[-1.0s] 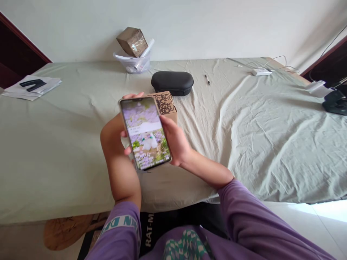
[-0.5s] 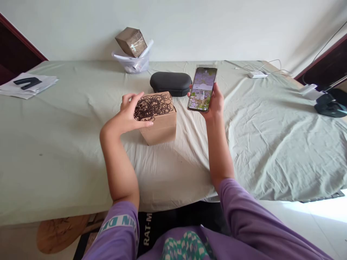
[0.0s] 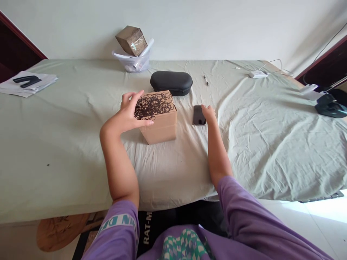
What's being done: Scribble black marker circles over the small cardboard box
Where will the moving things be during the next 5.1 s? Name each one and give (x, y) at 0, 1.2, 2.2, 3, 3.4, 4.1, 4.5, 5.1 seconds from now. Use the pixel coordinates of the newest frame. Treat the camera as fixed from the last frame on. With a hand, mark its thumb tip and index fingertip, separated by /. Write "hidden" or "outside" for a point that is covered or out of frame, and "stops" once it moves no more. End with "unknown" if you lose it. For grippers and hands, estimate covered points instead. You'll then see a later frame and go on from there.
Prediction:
small cardboard box with black scribbles: (157, 117) (149, 115) (151, 113) (152, 111) (153, 111) (152, 109) (155, 114) (155, 114)
black marker: hidden (181, 104) (183, 113) (170, 124) (171, 124) (177, 121) (183, 104) (197, 106)
black marker cap: hidden hidden (173, 125) hidden hidden (174, 121) (164, 94) (161, 104)
left hand: (152, 123)/(143, 91) (144, 120)/(131, 91) (148, 119)/(137, 93) (152, 115)/(140, 92) (153, 114)/(141, 92) (149, 114)/(133, 89) (162, 94)/(156, 89) (157, 101)/(169, 93)
right hand: (201, 106)/(203, 107) (177, 106)/(178, 110) (166, 104)/(168, 106) (156, 119)/(157, 118) (158, 116)/(159, 119) (180, 123)/(175, 119) (166, 101)/(174, 95) (184, 94)/(177, 101)

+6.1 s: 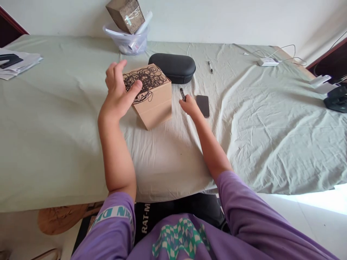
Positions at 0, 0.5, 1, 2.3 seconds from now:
small cardboard box with black scribbles: (151, 97) (151, 95) (148, 94) (136, 92)
black marker: (184, 97) (178, 108) (178, 108) hidden
black marker cap: (182, 92) (176, 101) (176, 101) hidden
left hand: (146, 85)/(128, 61) (141, 108)/(127, 70) (139, 103)/(125, 70) (138, 98)/(123, 71)
right hand: (181, 100)/(182, 102) (190, 107)/(198, 100) unknown

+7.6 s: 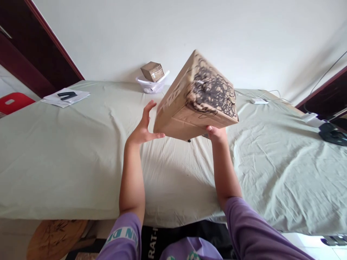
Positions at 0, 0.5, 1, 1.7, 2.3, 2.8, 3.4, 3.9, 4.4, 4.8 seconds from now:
small cardboard box with black scribbles: (194, 100) (188, 113) (185, 114) (181, 116) (177, 123) (172, 123) (162, 123) (165, 123) (169, 126) (171, 126)
black marker: hidden hidden hidden hidden hidden hidden (186, 134) (186, 132) (191, 123) (202, 117)
left hand: (166, 141)/(157, 103) (176, 144)/(175, 125) (154, 135)/(167, 106) (169, 133)/(151, 90) (158, 123)/(153, 94) (160, 116)/(141, 93) (151, 113)/(132, 98) (155, 120)/(141, 103) (161, 123)/(149, 108) (164, 127)/(151, 108)

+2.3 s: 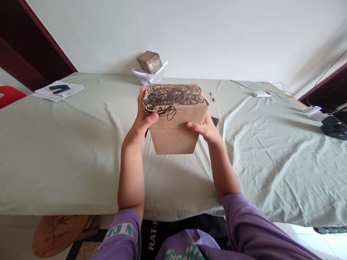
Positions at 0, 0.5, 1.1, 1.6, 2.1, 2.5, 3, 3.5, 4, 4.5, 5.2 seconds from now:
small cardboard box with black scribbles: (175, 117) (170, 118) (160, 118) (163, 118) (168, 120) (170, 120) (172, 121) (177, 131) (178, 131) (174, 126) (172, 124)
black marker: hidden hidden (185, 128) (185, 127) (190, 117) (202, 111) (208, 119) (218, 112) (213, 108) (201, 118) (186, 131)
left hand: (155, 118)/(148, 85) (157, 109)/(136, 85) (148, 107)/(127, 90) (152, 115)/(137, 96) (159, 118)/(146, 101) (162, 122)/(148, 101) (165, 128)/(155, 101) (164, 139)/(165, 107) (166, 139)/(166, 108) (163, 128)/(157, 105) (165, 125)/(157, 103)
right hand: (190, 124)/(194, 88) (198, 104)/(199, 93) (185, 127)/(187, 128) (185, 130)/(186, 130) (191, 123)/(191, 122) (202, 113)/(195, 114) (200, 111)/(200, 109) (199, 107)/(201, 114) (196, 108)/(198, 116) (188, 110)/(191, 109) (175, 121)/(180, 123)

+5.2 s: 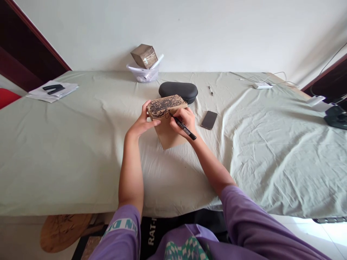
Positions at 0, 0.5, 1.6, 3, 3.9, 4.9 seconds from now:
small cardboard box with black scribbles: (168, 121) (164, 115) (163, 112) (163, 112) (162, 113) (169, 110)
black marker: (183, 127) (201, 118) (207, 125) (202, 118) (187, 122) (187, 122)
black marker cap: (188, 129) (188, 129) (184, 120) (179, 118) (189, 128) (189, 128)
left hand: (161, 123)/(152, 100) (159, 119)/(142, 96) (190, 126)/(188, 114) (187, 116)/(185, 119) (162, 119)/(138, 95) (168, 126)/(157, 112)
right hand: (171, 118)/(176, 120) (196, 107)/(191, 105) (191, 113)/(200, 113) (189, 107)/(186, 110) (193, 124)/(197, 117) unknown

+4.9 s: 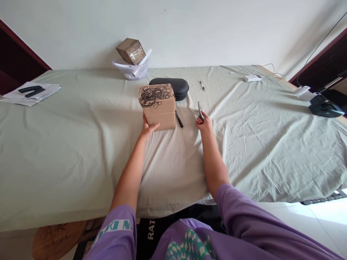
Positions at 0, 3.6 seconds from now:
left hand: (160, 124)/(148, 110) (153, 118)/(152, 113)

